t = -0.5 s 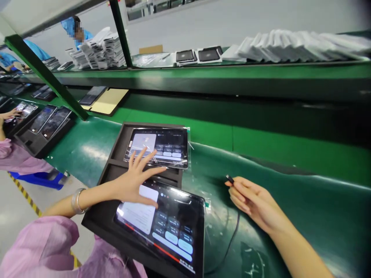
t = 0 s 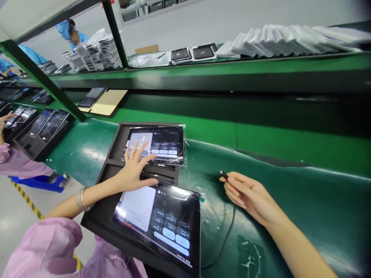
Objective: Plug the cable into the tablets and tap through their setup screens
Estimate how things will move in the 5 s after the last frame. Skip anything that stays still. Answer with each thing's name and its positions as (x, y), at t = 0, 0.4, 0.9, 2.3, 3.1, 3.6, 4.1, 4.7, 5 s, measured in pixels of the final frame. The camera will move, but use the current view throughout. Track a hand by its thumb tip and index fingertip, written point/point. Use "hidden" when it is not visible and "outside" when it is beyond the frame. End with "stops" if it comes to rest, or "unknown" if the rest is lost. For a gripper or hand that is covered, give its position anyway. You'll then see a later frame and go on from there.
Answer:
black USB cable: (232, 224) (233, 228) (237, 233) (236, 232) (240, 226) (236, 230) (210, 220) (206, 214) (209, 217)
left hand: (157, 183)/(157, 157) (160, 228)/(169, 180) (160, 234)/(169, 184) (185, 249)/(201, 202) (178, 180)/(173, 162) (125, 148)/(124, 140) (119, 191)/(117, 182) (122, 188)/(121, 182) (137, 187)/(141, 174)
right hand: (226, 176)/(221, 181) (227, 176)/(223, 184) (225, 184)/(220, 190) (224, 184)/(220, 191) (227, 183)/(222, 192) (219, 194)/(214, 197) (212, 219)/(209, 233) (207, 209)/(208, 226) (204, 203)/(213, 226)

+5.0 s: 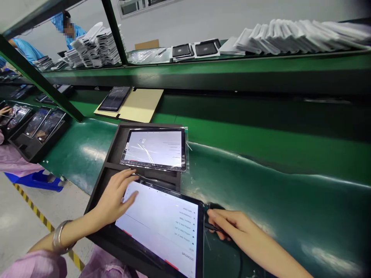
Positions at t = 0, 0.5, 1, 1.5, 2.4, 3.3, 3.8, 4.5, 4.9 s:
black USB cable: (212, 227) (214, 230) (225, 220) (234, 210) (232, 207) (227, 197) (267, 188) (274, 229) (270, 233)
left hand: (136, 193)/(140, 180) (198, 272)/(209, 245) (152, 126)/(153, 120) (139, 146)/(134, 133) (132, 150)/(131, 142) (209, 177)/(201, 160) (177, 147)/(179, 140) (140, 151)/(151, 143) (147, 208)/(155, 220)
right hand: (207, 213)/(216, 236) (219, 231)/(234, 256) unknown

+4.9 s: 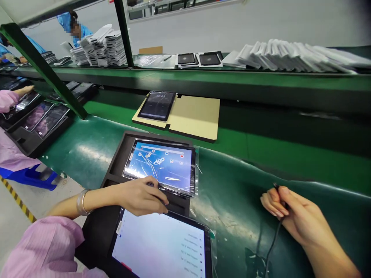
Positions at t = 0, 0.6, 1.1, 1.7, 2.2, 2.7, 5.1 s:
black USB cable: (275, 236) (276, 232) (275, 235) (282, 242) (200, 196) (197, 189) hidden
black foam tray: (145, 201) (145, 201) (145, 201) (130, 200) (106, 187) (109, 188) (133, 106)
black tablet with protective film: (161, 166) (161, 166) (161, 166) (151, 163) (103, 149) (97, 154) (121, 87)
black tablet with protective film: (162, 243) (162, 243) (162, 243) (148, 259) (122, 197) (131, 189) (159, 87)
yellow foam-backed board: (180, 115) (180, 115) (180, 115) (180, 115) (180, 115) (222, 111) hidden
black tablet with protective film: (157, 106) (157, 106) (157, 106) (157, 106) (157, 106) (182, 103) hidden
left hand: (156, 208)/(163, 221) (137, 152)/(141, 150) (136, 218)/(137, 186) (109, 164)/(109, 151) (73, 169)/(66, 163) (76, 182)/(68, 180) (133, 105)/(131, 106)
right hand: (276, 184)/(278, 204) (276, 184)/(279, 205) (272, 186)/(275, 205) (288, 194)/(283, 208) (214, 144)/(207, 143) (222, 122)/(217, 125) unknown

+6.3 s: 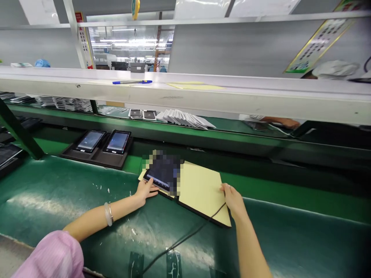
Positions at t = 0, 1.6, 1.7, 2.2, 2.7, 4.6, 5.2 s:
black USB cable: (188, 236) hidden hidden outside outside (131, 264) (145, 222)
yellow foam-backed board: (188, 189) (165, 216) (165, 220) (146, 225) (132, 248) (95, 245) (98, 230)
black tablet with protective film: (162, 172) (177, 181) (177, 183) (172, 198) (159, 224) (114, 191) (114, 190)
left hand: (154, 178)/(153, 180) (162, 158)/(159, 156) (160, 162)/(156, 157) (156, 171)/(153, 170) (142, 190)/(140, 189) (89, 183)/(88, 178) (96, 173)/(94, 173)
right hand: (223, 181)/(222, 189) outside (211, 250)/(211, 270) outside outside (138, 199)/(140, 209) (139, 185)/(141, 192)

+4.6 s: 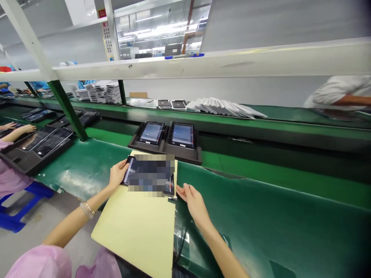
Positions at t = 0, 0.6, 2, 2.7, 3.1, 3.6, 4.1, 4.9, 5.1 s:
black USB cable: (183, 239) (190, 205) (194, 206) (191, 201) (192, 201) (192, 201) (192, 201) (196, 205) (197, 204)
yellow foam-backed board: (142, 216) (139, 207) (145, 199) stops
left hand: (129, 165)/(127, 160) (135, 156)/(131, 157) (168, 187)/(171, 182) (163, 177)/(166, 174) (166, 187)/(171, 180) (166, 184)/(171, 174) (172, 173)/(174, 170) (182, 182)/(183, 167) (181, 181)/(183, 167)
right hand: (184, 181)/(185, 192) (182, 170)/(181, 178) (182, 165)/(182, 178) (183, 168)/(182, 177) (186, 167)/(183, 175) (187, 167)/(184, 175) (183, 167)/(182, 176) (181, 169)/(184, 179) (188, 169)/(191, 179)

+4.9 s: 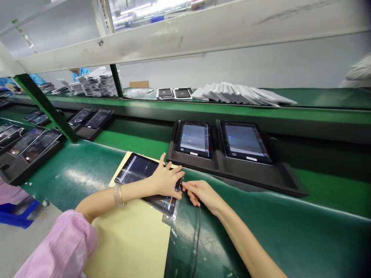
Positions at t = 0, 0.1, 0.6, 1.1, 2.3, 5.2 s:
black USB cable: (199, 230) (199, 228) (219, 198) hidden (182, 201) (234, 249)
yellow foam-backed board: (136, 224) (136, 224) (136, 224) (137, 212) (134, 209) (179, 159)
black tablet with protective film: (148, 184) (148, 184) (148, 184) (145, 177) (140, 173) (152, 147)
left hand: (182, 196)/(184, 175) (181, 193)/(183, 174) (144, 156)/(144, 146) (126, 156)/(126, 148) (119, 164)/(123, 147) (199, 216)/(196, 188)
right hand: (179, 181)/(184, 192) (189, 181)/(193, 192) (217, 198)/(212, 205) unknown

